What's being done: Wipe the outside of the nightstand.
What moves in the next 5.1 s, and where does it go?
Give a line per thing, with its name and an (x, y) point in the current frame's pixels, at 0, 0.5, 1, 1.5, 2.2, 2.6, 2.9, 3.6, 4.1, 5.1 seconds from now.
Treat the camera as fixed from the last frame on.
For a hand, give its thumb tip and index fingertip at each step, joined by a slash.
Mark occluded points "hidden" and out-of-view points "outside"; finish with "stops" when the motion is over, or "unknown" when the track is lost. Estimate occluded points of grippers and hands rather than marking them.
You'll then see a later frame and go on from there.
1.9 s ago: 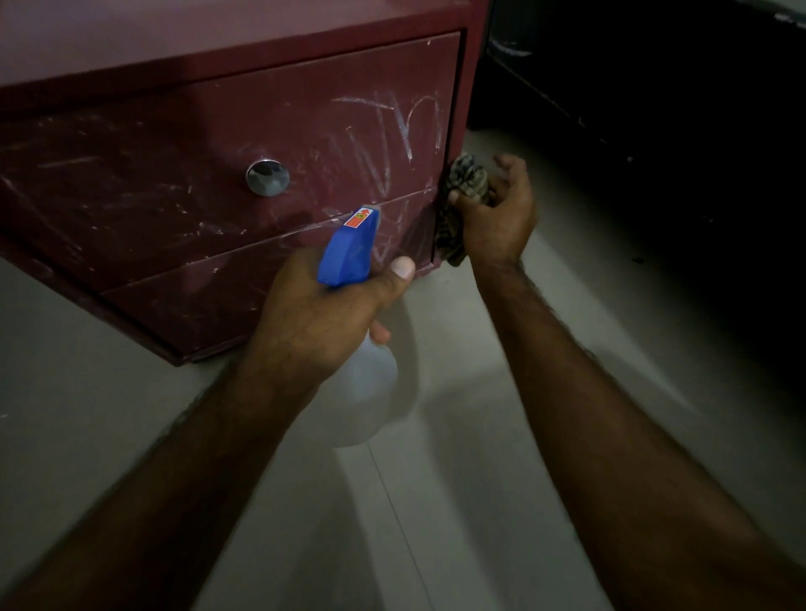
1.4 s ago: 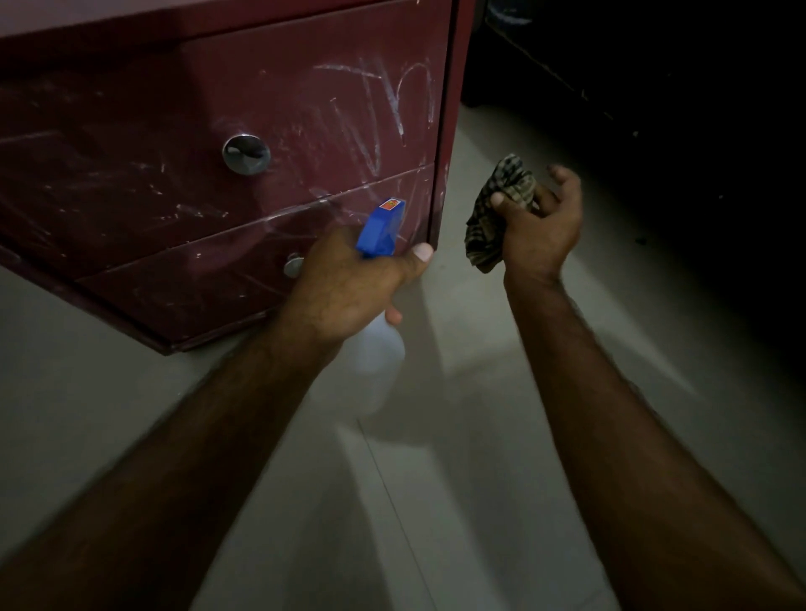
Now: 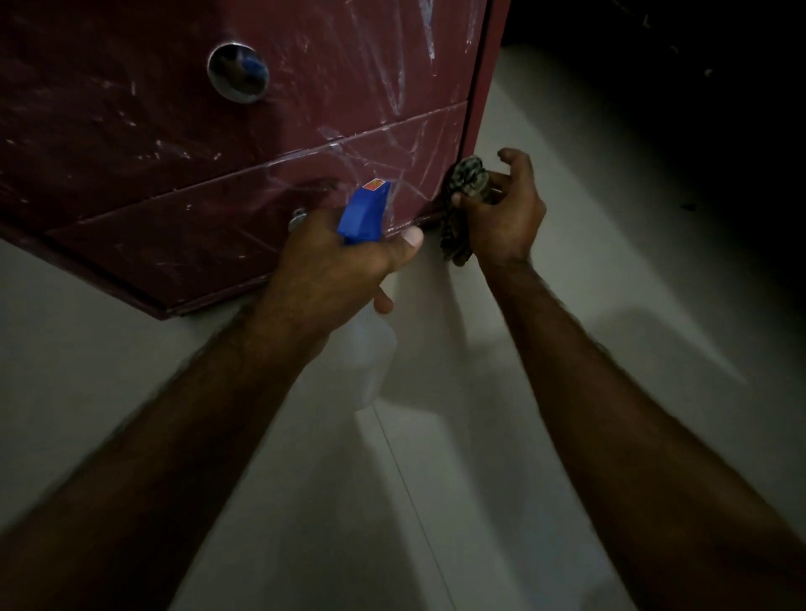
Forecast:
spray bottle with blue nozzle: (356, 299) (335, 305) (325, 317) (269, 348) (180, 395) (145, 416) (142, 422) (134, 417) (123, 422) (42, 448)
checkered cloth: (465, 202) (456, 221) (419, 244) (379, 258) (359, 264) (324, 283) (350, 291) (384, 259) (323, 274) (240, 314)
left hand: (419, 227)/(384, 246) (394, 232)/(358, 236) (380, 242)/(351, 244) (317, 270)/(296, 270) (206, 306)/(188, 300) (168, 324)/(148, 325) (159, 327)/(147, 332) (148, 323)/(144, 328) (130, 334)/(130, 339) (41, 357)/(47, 379)
right hand: (460, 195)/(499, 154) (458, 214)/(493, 181) (418, 228)/(460, 214) (383, 240)/(430, 230) (356, 246)/(408, 239) (326, 278)/(377, 260) (350, 273)/(351, 270) (387, 253)/(441, 241) (320, 264)/(364, 247) (247, 307)/(285, 292)

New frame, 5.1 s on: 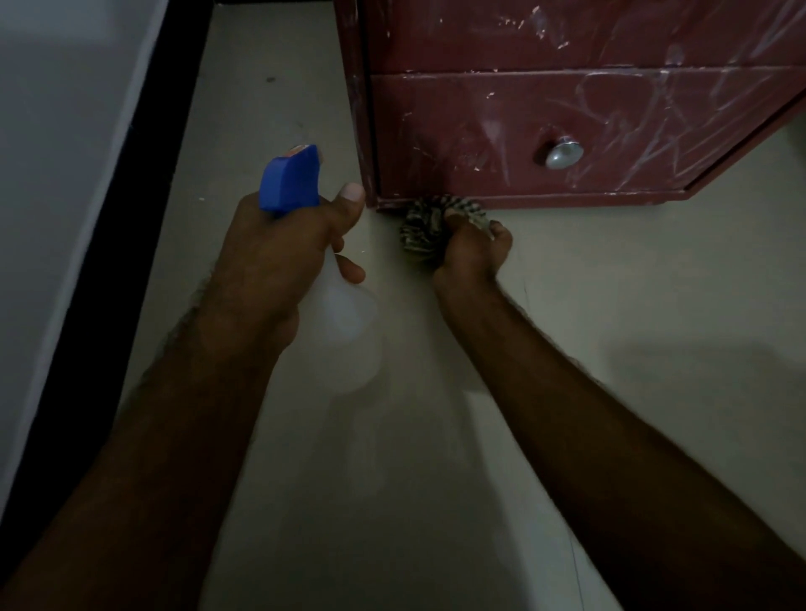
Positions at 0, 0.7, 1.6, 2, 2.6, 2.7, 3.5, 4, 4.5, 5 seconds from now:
spray bottle with blue nozzle: (321, 271) (300, 274) (292, 272) (279, 262) (263, 252) (262, 251) (242, 246) (237, 243) (227, 229) (204, 211)
checkered cloth: (432, 228) (380, 226) (367, 240) (372, 229) (361, 210) (368, 221) (356, 181) (347, 172) (339, 158) (337, 136)
left hand: (360, 187)/(340, 212) (336, 188)/(323, 217) (320, 182)/(306, 209) (309, 169)/(291, 200) (288, 151)/(272, 181) (286, 150)/(270, 179) (258, 144)/(244, 169) (257, 142)/(250, 176) (251, 115)/(245, 161) (223, 82)/(219, 120)
right hand: (445, 223)/(479, 222) (390, 214)/(426, 216) (372, 228)/(404, 209) (374, 220)/(400, 200) (371, 200)/(399, 179) (373, 207)/(399, 187) (367, 165)/(392, 146) (356, 163)/(387, 139) (351, 136)/(384, 113) (348, 105)/(382, 77)

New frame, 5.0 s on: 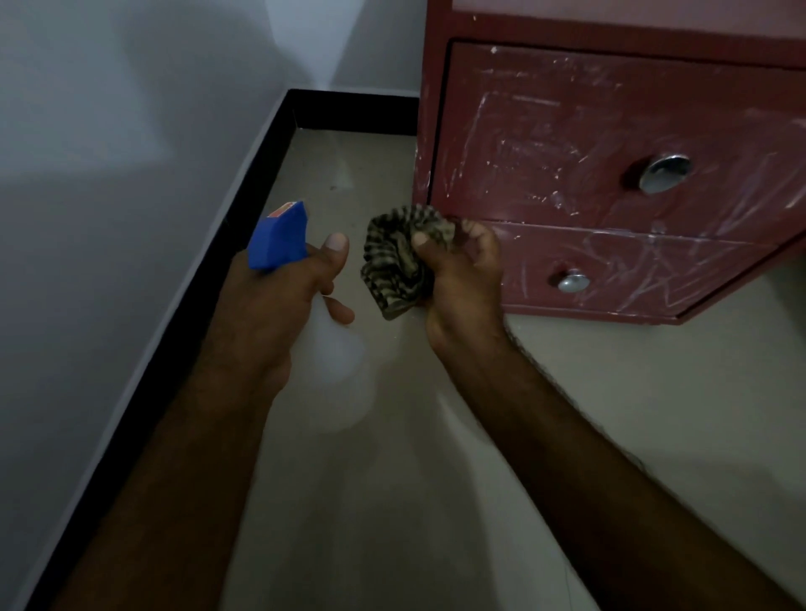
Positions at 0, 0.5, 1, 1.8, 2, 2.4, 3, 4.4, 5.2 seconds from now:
spray bottle with blue nozzle: (310, 314) (312, 311) (314, 305) (308, 297) (320, 299) (401, 302) (456, 235) (441, 295) (467, 322)
checkered cloth: (401, 258) (403, 236) (404, 206) (397, 176) (448, 308) (488, 288) (538, 243) (612, 229) (644, 252)
left hand: (345, 234)/(332, 252) (351, 226)/(339, 236) (353, 218)/(337, 220) (352, 215)/(342, 217) (374, 216)/(357, 242) (451, 229)/(438, 259) (503, 147)/(494, 187) (561, 155)/(492, 234) (552, 225)/(500, 269)
right hand: (413, 239)/(440, 222) (414, 218)/(438, 204) (416, 182)/(441, 167) (417, 178)/(453, 133) (463, 283)/(485, 241) (492, 269)/(517, 218) (535, 229)/(544, 170) (643, 176)/(691, 161) (675, 229)/(661, 215)

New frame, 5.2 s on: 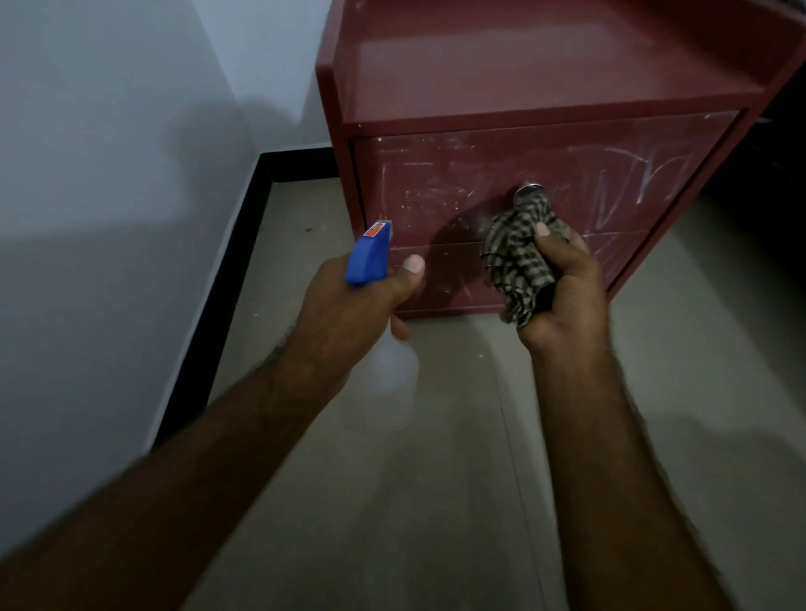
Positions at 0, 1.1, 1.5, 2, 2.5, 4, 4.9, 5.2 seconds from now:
spray bottle with blue nozzle: (377, 325) (320, 308) (328, 306) (364, 306) (366, 307) (449, 306) (482, 313) (501, 316)
checkered cloth: (518, 256) (353, 167) (422, 168) (487, 169) (480, 162) (567, 148) (640, 137) (723, 130)
left hand: (416, 255)/(397, 287) (349, 241)/(341, 262) (356, 243)/(348, 268) (391, 241)/(379, 268) (392, 244)/(382, 270) (480, 246)/(487, 251) (530, 256)/(499, 287) (543, 261)/(520, 294)
right hand: (525, 238)/(530, 226) (339, 175)/(370, 126) (411, 167)/(460, 128) (476, 160)/(534, 128) (473, 156)/(528, 124) (559, 147)/(619, 102) (634, 140)/(695, 93) (713, 132)/(784, 88)

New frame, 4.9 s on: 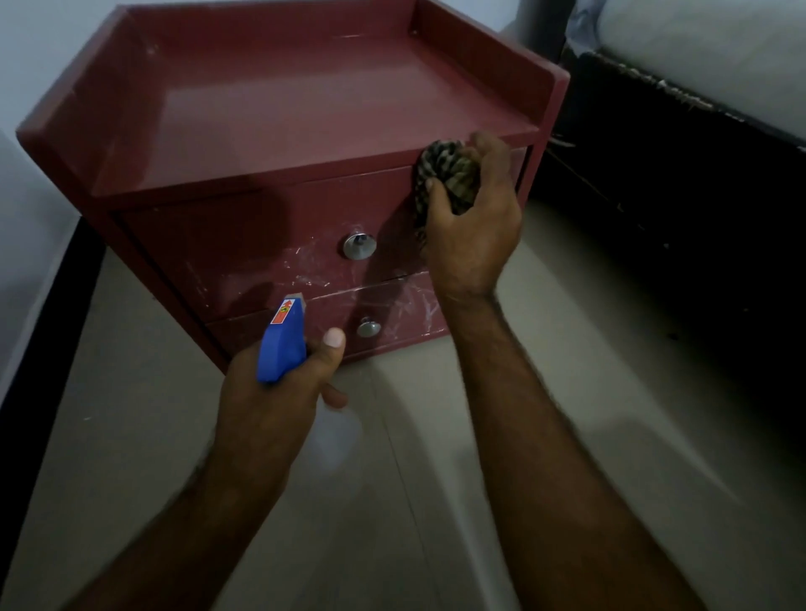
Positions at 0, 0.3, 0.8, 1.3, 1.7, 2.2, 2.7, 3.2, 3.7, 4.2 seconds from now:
spray bottle with blue nozzle: (306, 401) (328, 400) (328, 402) (329, 408) (317, 416) (301, 420) (299, 418) (297, 424) (295, 424) (304, 424)
checkered cloth: (445, 181) (514, 169) (516, 181) (506, 214) (492, 241) (452, 266) (475, 239) (486, 211) (467, 214) (440, 241)
left hand: (344, 327)/(329, 360) (362, 328)/(350, 366) (363, 331)/(349, 364) (363, 333)/(351, 363) (354, 338)/(337, 366) (340, 340)/(323, 378) (342, 341)/(319, 374) (341, 348)/(321, 375) (331, 341)/(316, 372) (340, 341)/(324, 374)
right hand: (439, 185)/(479, 138) (506, 172)/(550, 131) (517, 178)/(560, 141) (505, 227)/(537, 191) (493, 246)/(523, 217) (452, 263)/(482, 238) (476, 243)/(508, 217) (483, 211)/(521, 181) (455, 224)/(491, 190) (437, 246)/(466, 215)

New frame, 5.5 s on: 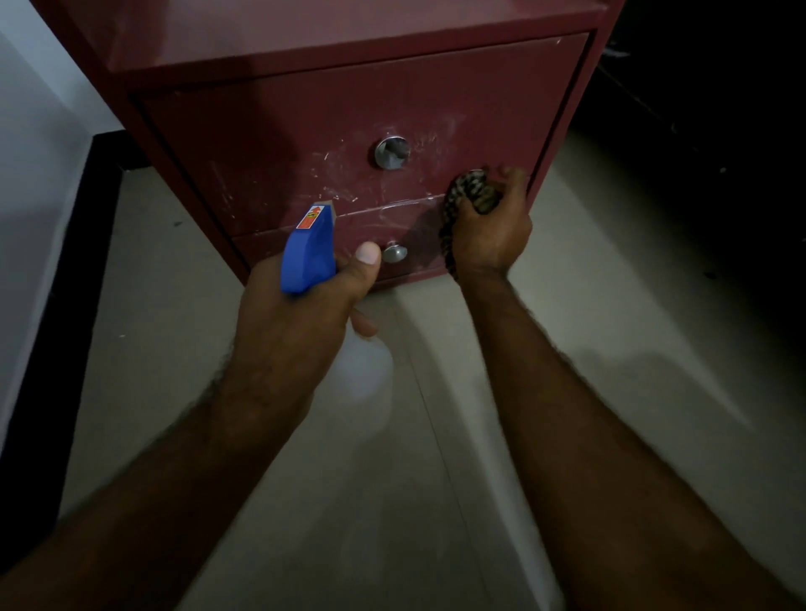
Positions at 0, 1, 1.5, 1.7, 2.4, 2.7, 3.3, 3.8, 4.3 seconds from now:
spray bottle with blue nozzle: (335, 325) (323, 322) (307, 322) (309, 324) (270, 335) (257, 339) (219, 341) stops
checkered cloth: (467, 203) (473, 153) (459, 129) (428, 145) (376, 214) (391, 218) (326, 188) (340, 202) (353, 214)
left hand: (368, 242)/(347, 285) (355, 238)/(342, 282) (339, 239)/(327, 279) (341, 241)/(326, 282) (300, 248)/(286, 290) (288, 250)/(275, 291) (253, 244)/(243, 290) unknown
right hand: (463, 202)/(491, 174) (461, 155)/(502, 119) (456, 147)/(490, 97) (428, 170)/(445, 116) (384, 201)/(420, 178) (398, 204)/(438, 188) (336, 159)/(396, 169) unknown

